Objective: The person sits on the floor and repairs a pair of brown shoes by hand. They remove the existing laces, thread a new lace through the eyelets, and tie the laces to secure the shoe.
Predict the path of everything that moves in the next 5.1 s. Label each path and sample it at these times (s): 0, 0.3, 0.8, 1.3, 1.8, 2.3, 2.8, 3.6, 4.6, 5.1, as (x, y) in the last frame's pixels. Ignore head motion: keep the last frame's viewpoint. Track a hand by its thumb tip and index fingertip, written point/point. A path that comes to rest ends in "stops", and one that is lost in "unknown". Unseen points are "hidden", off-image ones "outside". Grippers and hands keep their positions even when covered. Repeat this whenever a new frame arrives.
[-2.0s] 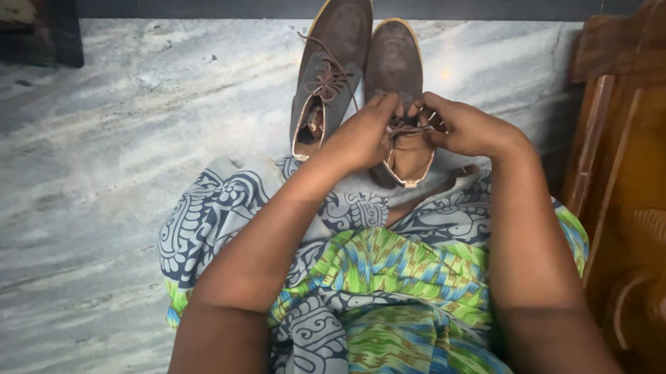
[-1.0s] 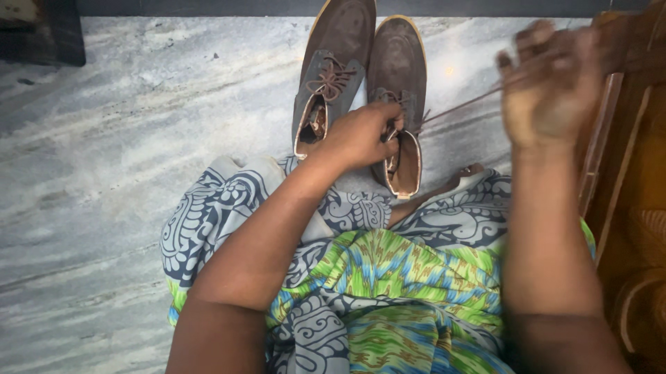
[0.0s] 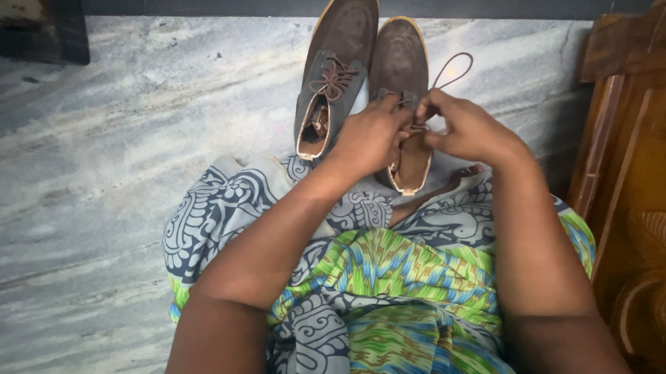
brown shoelace: (427, 99) (426, 102) (399, 106) (421, 119) (435, 105) (434, 87) (436, 77) (373, 101) (401, 78) (402, 79)
left hand: (401, 138)/(406, 123) (411, 115)/(413, 115) (360, 46)/(325, 20) (388, 142)/(403, 110) (397, 135)/(400, 126) (404, 111)/(401, 108) (407, 140)/(403, 122) (329, 31)/(339, 12) (373, 119)/(375, 107) (365, 125)/(369, 102)
right hand: (427, 139)/(425, 115) (431, 134)/(420, 111) (420, 139)/(410, 120) (435, 115)/(440, 117) (534, 45)/(555, 24) (405, 130)/(405, 120) (444, 87)/(408, 93) (391, 122)/(391, 105) (387, 134)/(396, 111) (388, 144)/(389, 121)

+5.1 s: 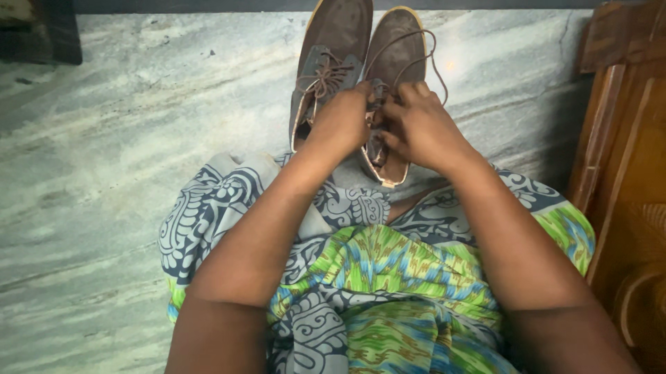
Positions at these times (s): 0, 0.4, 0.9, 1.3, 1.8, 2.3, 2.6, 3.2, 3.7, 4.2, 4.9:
brown shoelace: (398, 75) (400, 75) (456, 93) (407, 100) (392, 97) (384, 97) (382, 102) (406, 92) (427, 104) (397, 95) (413, 100)
left hand: (362, 122)/(365, 98) (362, 123)/(365, 96) (364, 114)/(383, 100) (375, 116)/(382, 108) (386, 128)/(382, 110) (356, 49)/(368, 53) (371, 55)/(340, 6) (361, 124)/(381, 93) (376, 120)/(384, 99) (386, 95)/(375, 89) (391, 86)/(387, 97)
right hand: (385, 140)/(385, 117) (384, 148)/(383, 124) (644, 25)/(591, 34) (413, 89)/(416, 77) (409, 83)/(390, 87) (412, 78)/(404, 69) (394, 120)/(387, 98) (429, 90)/(430, 84) (543, 28)/(568, 6) (393, 105)/(391, 104) (408, 83)/(398, 65)

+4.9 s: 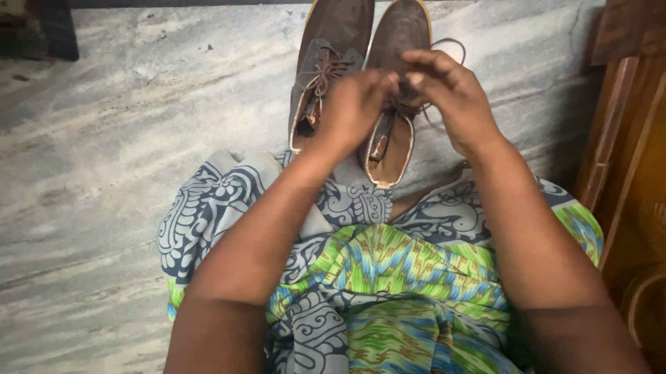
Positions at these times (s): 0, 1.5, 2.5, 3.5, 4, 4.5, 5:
brown shoe: (395, 93) (395, 93) (395, 90) (393, 94) (385, 129) (383, 139) (386, 133)
brown shoelace: (416, 96) (393, 92) (402, 91) (403, 58) (420, 58) (395, 127) (391, 86)
left hand: (394, 81)/(390, 92) (370, 117)/(374, 51) (352, 39)/(377, 15) (366, 110)/(380, 95) (372, 148)/(375, 136) (295, 118)/(310, 94) (380, 138)/(371, 123)
right hand: (411, 78)/(401, 59) (401, 117)/(400, 103) (395, 97)/(392, 99) (393, 119)/(397, 104) (418, 118)/(391, 116) (354, 172)/(349, 162) (387, 139)/(388, 127)

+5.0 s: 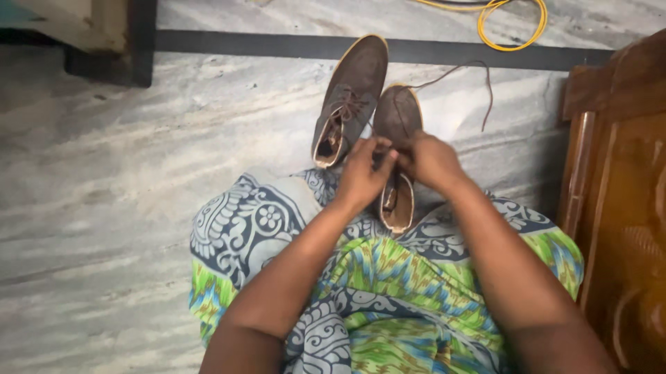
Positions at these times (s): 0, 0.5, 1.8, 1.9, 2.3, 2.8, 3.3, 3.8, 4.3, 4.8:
brown shoe: (396, 156) (404, 153) (397, 150) (399, 151) (398, 151) (400, 149) (407, 145) (401, 161) stops
brown shoelace: (404, 114) (432, 137) (469, 120) (477, 118) (476, 122) (467, 128) (472, 128) (431, 139) (429, 179) (395, 282)
left hand: (393, 156)/(385, 144) (378, 166)/(384, 138) (381, 142)/(381, 139) (378, 138)/(378, 136) (392, 147)/(384, 142) (371, 122)/(381, 129) (434, 170)/(435, 152) (343, 109)/(348, 136) (117, 326)/(174, 312) outside
right hand: (399, 158)/(400, 148) (443, 139)/(444, 142) (417, 158)/(413, 151) (421, 143)/(425, 124) (416, 116)/(411, 122) (396, 145)/(388, 128) (405, 151)/(397, 138) (423, 161)/(432, 138) (523, 145)/(504, 157) (619, 267)/(576, 246)

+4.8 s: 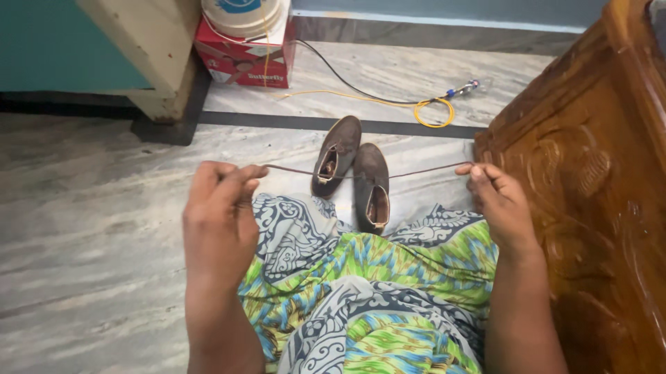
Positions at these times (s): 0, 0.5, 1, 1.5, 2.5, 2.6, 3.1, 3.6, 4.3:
brown shoelace: (373, 178) (395, 192) (411, 226) (434, 244) (394, 236) (395, 236) (382, 220) (417, 209) (395, 169)
left hand: (252, 180)/(260, 169) (341, 248)/(357, 236) (425, 283)/(425, 272) (424, 287)/(434, 277) (454, 340)/(449, 321) (459, 346)/(450, 326) (444, 320)/(440, 289) (292, 180)/(309, 173) (367, 150)/(375, 143)
right hand: (475, 170)/(460, 172) (437, 210)/(422, 205) (435, 260)/(438, 254) (440, 265)/(448, 264) (442, 295)/(453, 290) (439, 294)/(453, 287) (426, 278)/(435, 266) (473, 164)/(475, 169) (404, 151)/(401, 146)

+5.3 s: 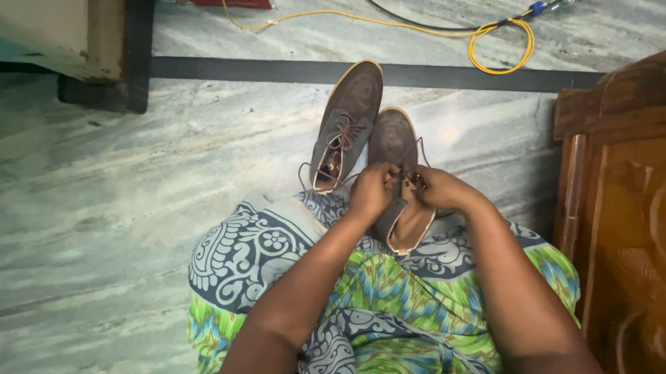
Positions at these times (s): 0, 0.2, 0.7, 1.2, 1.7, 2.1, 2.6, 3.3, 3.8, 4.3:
brown shoe: (400, 179) (400, 177) (401, 178) (400, 182) (405, 176) (412, 166) stops
brown shoelace: (401, 166) (400, 165) (403, 169) (408, 173) (426, 170) (433, 173) (424, 182) (427, 169) (450, 158) (444, 162)
left hand: (389, 181)/(395, 172) (396, 178)/(397, 168) (401, 179)/(399, 173) (397, 181)/(401, 169) (393, 177)/(401, 165) (453, 224)/(465, 209) (473, 281)/(466, 274) (427, 168)/(422, 161) (426, 167)/(423, 172) (420, 170)/(416, 180)
right hand: (418, 191)/(412, 178) (421, 191)/(412, 175) (415, 192)/(409, 182) (415, 176)/(413, 180) (605, 112)/(588, 114) outside/(654, 172) (429, 189)/(433, 183) (437, 153)/(433, 166) (539, 136)/(528, 148) (535, 120)/(530, 121)

